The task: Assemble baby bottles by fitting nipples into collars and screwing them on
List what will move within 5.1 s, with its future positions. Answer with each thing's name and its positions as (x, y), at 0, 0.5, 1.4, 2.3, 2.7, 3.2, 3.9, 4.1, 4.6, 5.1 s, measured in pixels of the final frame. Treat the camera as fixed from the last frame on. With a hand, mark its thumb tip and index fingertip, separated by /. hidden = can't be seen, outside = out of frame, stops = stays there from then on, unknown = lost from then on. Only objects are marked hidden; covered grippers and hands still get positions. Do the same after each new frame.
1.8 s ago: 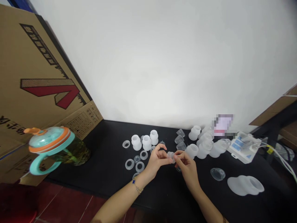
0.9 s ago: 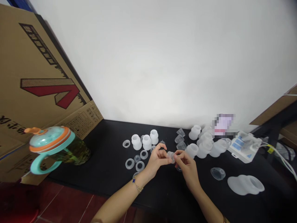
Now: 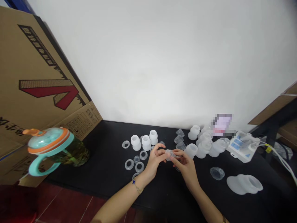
left hand: (170, 153)/(165, 148) (172, 156)/(166, 145) (170, 154)/(162, 151) (171, 156)/(163, 152) stops

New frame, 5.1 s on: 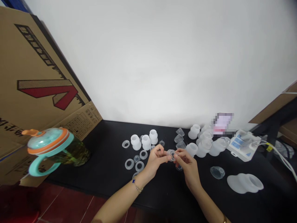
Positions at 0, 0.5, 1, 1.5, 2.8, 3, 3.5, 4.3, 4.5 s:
left hand: (172, 156)/(162, 154) (173, 157)/(162, 154) (172, 157)/(162, 154) (172, 156)/(163, 153) (168, 150)/(164, 148) (166, 149)/(164, 146) (173, 157)/(168, 148) (172, 155)/(165, 151) (173, 156)/(165, 152)
right hand: (175, 155)/(176, 158) (175, 154)/(176, 158) (175, 155)/(176, 158) (175, 155)/(176, 157) (173, 153)/(172, 153) (171, 156)/(171, 151) (174, 154)/(174, 153) (177, 151)/(176, 158) (178, 151)/(177, 159)

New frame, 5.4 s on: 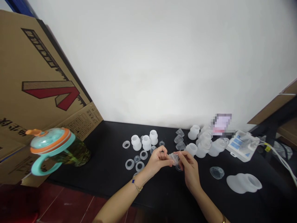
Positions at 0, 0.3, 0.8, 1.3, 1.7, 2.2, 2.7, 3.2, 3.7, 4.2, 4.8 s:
translucent collar ring with clear nipple: (174, 159) (175, 159) (167, 158) (170, 157) (172, 157) (172, 159) (174, 160) (170, 159) (171, 159) (172, 159) (172, 150)
left hand: (175, 162)/(165, 156) (175, 161)/(165, 156) (166, 148)/(163, 149) (170, 153)/(167, 150) (171, 153)/(168, 149) (170, 153)/(169, 150) (171, 155)/(169, 151) (168, 151)/(169, 150) (169, 153)/(168, 150) (170, 154)/(169, 150) (168, 151)/(167, 145)
right hand: (179, 152)/(175, 155) (179, 151)/(177, 155) (168, 162)/(168, 154) (172, 156)/(171, 156) (173, 156)/(172, 154) (170, 159)/(171, 156) (173, 156)/(175, 159) (171, 158)/(171, 155) (172, 157)/(171, 152) (172, 158)/(172, 156) (180, 149)/(172, 147)

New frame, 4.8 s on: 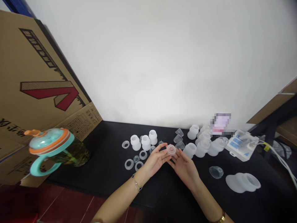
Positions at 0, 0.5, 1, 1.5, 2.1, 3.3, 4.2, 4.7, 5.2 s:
frosted white baby bottle: (189, 151) (189, 151) (189, 151) (189, 151) (189, 151) (189, 151) (189, 151) (186, 150) (183, 147)
clear plastic bottle cap: (178, 139) (178, 139) (178, 139) (178, 139) (178, 139) (178, 139) (178, 139) (176, 138) (169, 131)
left hand: (168, 151)/(167, 145) (162, 145)/(169, 144) (168, 150)/(170, 145) (169, 151)/(170, 147) (171, 155)/(170, 148) (170, 154)/(170, 147) (169, 152)/(169, 146) stops
right hand: (179, 148)/(172, 147) (179, 149)/(174, 148) (175, 152)/(172, 146) (175, 151)/(173, 147) (176, 151)/(173, 145) (175, 152)/(173, 146) (184, 149)/(185, 142) (182, 147)/(190, 138) (179, 148)/(183, 141)

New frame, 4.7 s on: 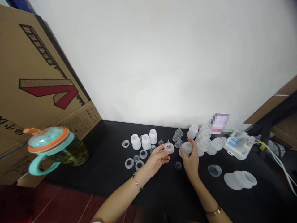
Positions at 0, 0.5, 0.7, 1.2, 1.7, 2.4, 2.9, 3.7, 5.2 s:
translucent collar ring with clear nipple: (169, 147) (169, 148) (168, 146) (167, 145) (166, 145) (166, 145) (166, 145) (166, 145) (161, 141)
frosted white baby bottle: (186, 149) (183, 146) (183, 146) (183, 149) (183, 147) (180, 148) (180, 148) (181, 149) (174, 153)
clear plastic bottle cap: (176, 137) (147, 132) stops
left hand: (169, 152)/(169, 145) (169, 151)/(168, 145) (168, 150)/(167, 145) (167, 150)/(165, 143) (166, 150)/(166, 143) (165, 147)/(165, 144) (164, 147)/(166, 144) (165, 147)/(166, 144) (157, 140)/(163, 141)
right hand: (182, 146)/(189, 137) (179, 147)/(182, 141) (184, 144)/(180, 142) (185, 143)/(180, 143) (188, 142)/(181, 141) (185, 143)/(178, 142) (184, 144)/(178, 142) (185, 143)/(178, 143) (174, 153)/(171, 147)

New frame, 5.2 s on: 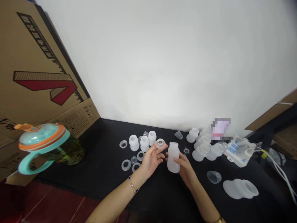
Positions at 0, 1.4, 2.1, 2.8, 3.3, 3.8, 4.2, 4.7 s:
translucent collar ring with clear nipple: (161, 144) (165, 147) stops
frosted white baby bottle: (174, 157) (169, 162) stops
left hand: (156, 142)/(163, 144) (164, 150)/(164, 144) stops
right hand: (173, 157)/(170, 150) (166, 163)/(164, 154) stops

